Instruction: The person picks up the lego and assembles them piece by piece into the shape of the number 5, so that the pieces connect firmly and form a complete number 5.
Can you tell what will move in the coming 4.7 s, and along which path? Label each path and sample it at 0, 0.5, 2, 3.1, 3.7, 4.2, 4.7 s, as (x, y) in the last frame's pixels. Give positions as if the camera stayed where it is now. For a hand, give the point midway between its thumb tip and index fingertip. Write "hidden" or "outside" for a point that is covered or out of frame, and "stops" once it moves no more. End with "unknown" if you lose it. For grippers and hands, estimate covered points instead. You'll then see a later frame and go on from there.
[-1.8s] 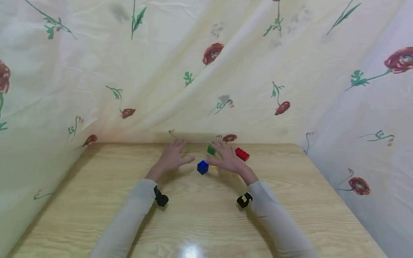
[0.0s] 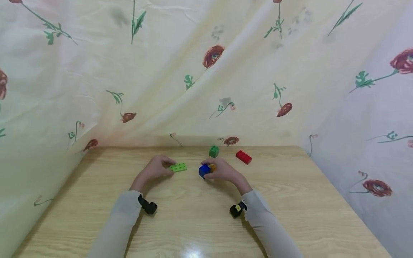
lime green flat lego plate: (178, 168) (187, 170) (197, 172) stops
blue square lego brick: (205, 171) (206, 167) (205, 162) (202, 167) stops
left hand: (182, 169) (190, 171) (200, 173) stops
right hand: (209, 170) (212, 166) (208, 161) (208, 164) stops

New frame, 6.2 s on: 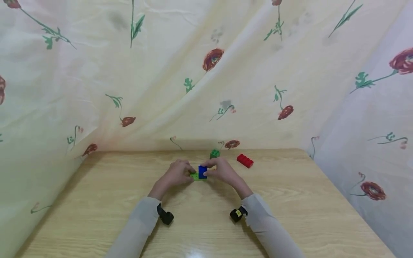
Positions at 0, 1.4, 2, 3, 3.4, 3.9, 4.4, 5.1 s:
right hand: (209, 169) (209, 169) (209, 169) (214, 164) (227, 155) (230, 163) (230, 168) (230, 170)

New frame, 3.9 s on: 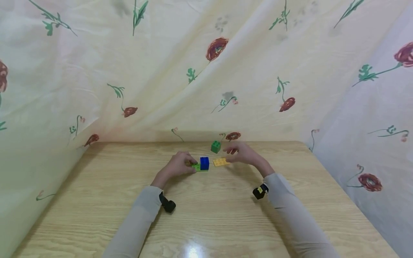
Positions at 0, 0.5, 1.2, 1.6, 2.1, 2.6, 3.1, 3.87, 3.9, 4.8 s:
yellow flat lego plate: (221, 162) (221, 162) (222, 162) (222, 162) (221, 158) (217, 152) (207, 152) (200, 157) stops
right hand: (232, 155) (232, 161) (232, 162) (232, 162) (232, 159) (228, 155) (217, 155) (211, 158) stops

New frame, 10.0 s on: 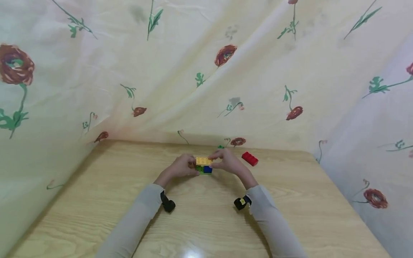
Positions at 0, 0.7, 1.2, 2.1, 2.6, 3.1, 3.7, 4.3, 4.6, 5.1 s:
dark green square lego brick: (221, 148) (221, 148) (221, 148) (220, 151) (220, 151) (220, 150) (214, 145) (204, 147) (201, 150) (199, 155)
right hand: (215, 163) (215, 162) (215, 162) (226, 149) (229, 148) (228, 150) (223, 145) (212, 147) (209, 150) (206, 154)

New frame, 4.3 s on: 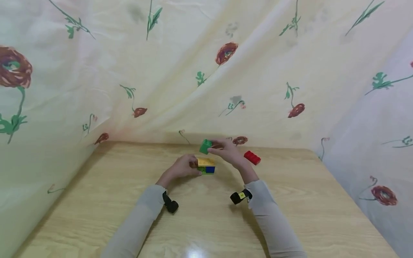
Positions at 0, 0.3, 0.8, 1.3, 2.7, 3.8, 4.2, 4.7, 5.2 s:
dark green square lego brick: (205, 147) (203, 150) (201, 155) stops
right hand: (214, 146) (210, 150) (208, 154) (209, 155) (211, 157) (210, 157) (211, 157) (210, 157) (225, 146)

